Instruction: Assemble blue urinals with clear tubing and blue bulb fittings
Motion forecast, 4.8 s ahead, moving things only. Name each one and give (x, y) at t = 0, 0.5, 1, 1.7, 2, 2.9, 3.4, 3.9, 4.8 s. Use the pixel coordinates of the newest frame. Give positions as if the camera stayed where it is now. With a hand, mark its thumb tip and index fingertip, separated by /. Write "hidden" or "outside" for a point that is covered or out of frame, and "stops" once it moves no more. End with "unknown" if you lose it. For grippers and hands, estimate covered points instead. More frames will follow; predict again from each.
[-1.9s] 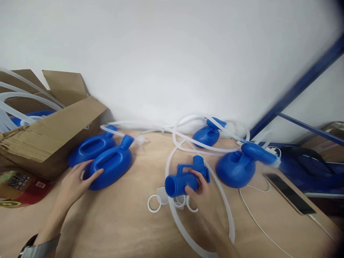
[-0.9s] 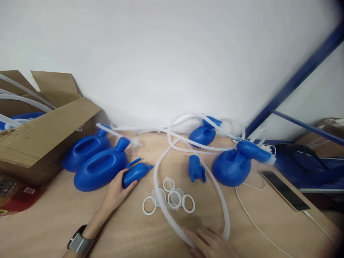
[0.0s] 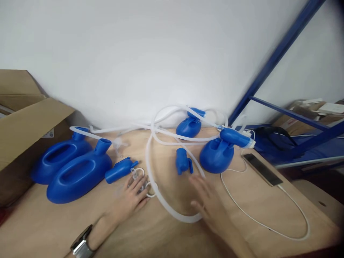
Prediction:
blue bulb fitting: (235, 138) (227, 134) (232, 138) (229, 137) (230, 138) (187, 147) (192, 149) (197, 151) (193, 151)
white ring caps: (140, 183) (125, 188) (122, 191) stops
clear corrugated tube: (153, 126) (153, 126) (153, 126) (153, 126) (153, 126) (108, 133) (110, 136) (112, 135) (114, 133)
left hand: (148, 195)/(150, 186) (144, 181)/(147, 176) (165, 195)/(171, 188) (165, 199)/(171, 192) (165, 197)/(171, 190) (163, 143)/(168, 150) (174, 150)/(172, 158) (178, 151)/(179, 157) (173, 149)/(174, 155)
right hand: (193, 192)/(192, 173) (215, 137)/(226, 126) (223, 147)/(227, 126) (225, 143)/(225, 128) (227, 141)/(228, 129) (184, 149)/(177, 133) (195, 150)/(180, 141) (197, 151)/(184, 142) (196, 151)/(181, 143)

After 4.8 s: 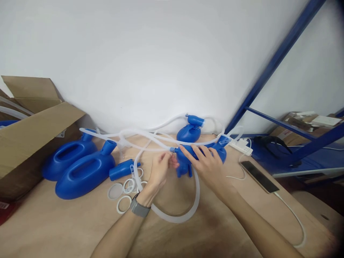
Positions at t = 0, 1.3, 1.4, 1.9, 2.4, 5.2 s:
blue bulb fitting: (192, 154) (217, 167) (216, 168) (155, 187) (135, 201) (92, 197)
translucent cap with ring: hidden hidden hidden (174, 179) (166, 181) (155, 178)
clear corrugated tube: (121, 135) (125, 135) (127, 134) (139, 144) (139, 144) (147, 166)
left hand: (174, 152)/(174, 157) (187, 159)/(187, 149) (187, 159)/(189, 152) (159, 192)/(158, 175) (131, 196)/(137, 192) unknown
right hand: (194, 154)/(181, 146) (214, 170)/(213, 155) (216, 173)/(213, 157) (162, 187)/(164, 174) (159, 170)/(163, 177) (228, 139)/(226, 141)

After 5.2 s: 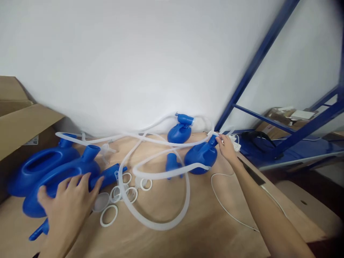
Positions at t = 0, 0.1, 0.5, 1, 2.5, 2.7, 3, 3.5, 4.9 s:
blue bulb fitting: (173, 164) (173, 164) (173, 164) (173, 164) (173, 164) (173, 164) (173, 164) (173, 164) (172, 185)
blue urinal bottle: (201, 157) (201, 157) (204, 170) (203, 169) (214, 181) (214, 176) stops
clear corrugated tube: (135, 171) (139, 177) (179, 235) (186, 240) (192, 247) stops
right hand: (216, 137)/(215, 139) (222, 134)/(219, 136) (218, 132)/(216, 134) (241, 117)/(236, 119) (196, 164)/(193, 150) (196, 163)/(194, 150) (191, 162)/(190, 150) (184, 159)/(182, 149) (164, 197)/(167, 180)

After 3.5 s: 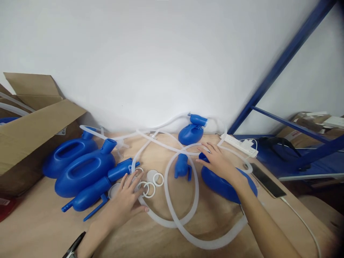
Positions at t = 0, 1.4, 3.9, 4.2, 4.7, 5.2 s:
blue bulb fitting: (182, 166) (183, 183) (191, 184) stops
blue bulb fitting: (198, 120) (198, 120) (202, 127) (194, 133) stops
translucent cap with ring: (211, 125) (211, 125) (221, 129) (212, 135) (207, 134) (206, 132)
clear corrugated tube: (170, 122) (170, 122) (147, 130) (149, 127) (153, 125) (155, 123)
left hand: (145, 204)/(147, 188) (167, 180)/(165, 175) (154, 159)/(159, 143) (170, 133)/(172, 127) (163, 135)/(166, 137) (166, 132)/(166, 135)
right hand: (196, 160)/(194, 149) (174, 194)/(177, 178) (218, 129)/(214, 126) (211, 134)/(205, 130) (205, 134)/(200, 133) (206, 134)/(204, 135)

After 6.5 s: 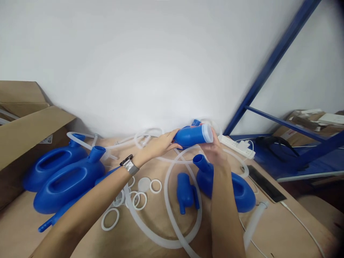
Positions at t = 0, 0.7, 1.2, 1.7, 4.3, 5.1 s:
blue bulb fitting: (190, 136) (186, 140) (148, 172) (118, 215) (150, 180) (150, 180)
translucent cap with ring: (207, 133) (201, 136) (158, 166) (192, 150) (156, 186) (156, 186)
clear corrugated tube: (142, 137) (119, 146) (119, 146) (119, 146) (119, 146) (136, 147)
left hand: (181, 145)/(183, 130) (174, 153)/(172, 129) (152, 182)/(154, 159) (123, 224)/(125, 209) (185, 148)/(181, 139) (190, 142)/(186, 128)
right hand: (202, 143)/(199, 126) (191, 143)/(197, 129) (152, 156)/(153, 159) (183, 141)/(183, 141) (192, 125)/(191, 125) (194, 114)/(197, 113)

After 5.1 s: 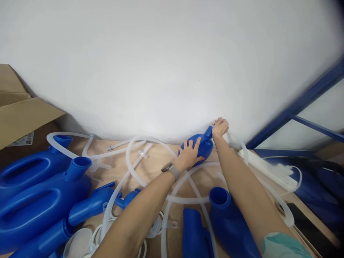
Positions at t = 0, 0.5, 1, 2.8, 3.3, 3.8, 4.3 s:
clear corrugated tube: (131, 163) (149, 189) (159, 203) stops
right hand: (211, 119)/(215, 117) (269, 97)/(253, 104) (210, 146)/(206, 144) (216, 127)/(224, 135) (213, 129)/(214, 131) unknown

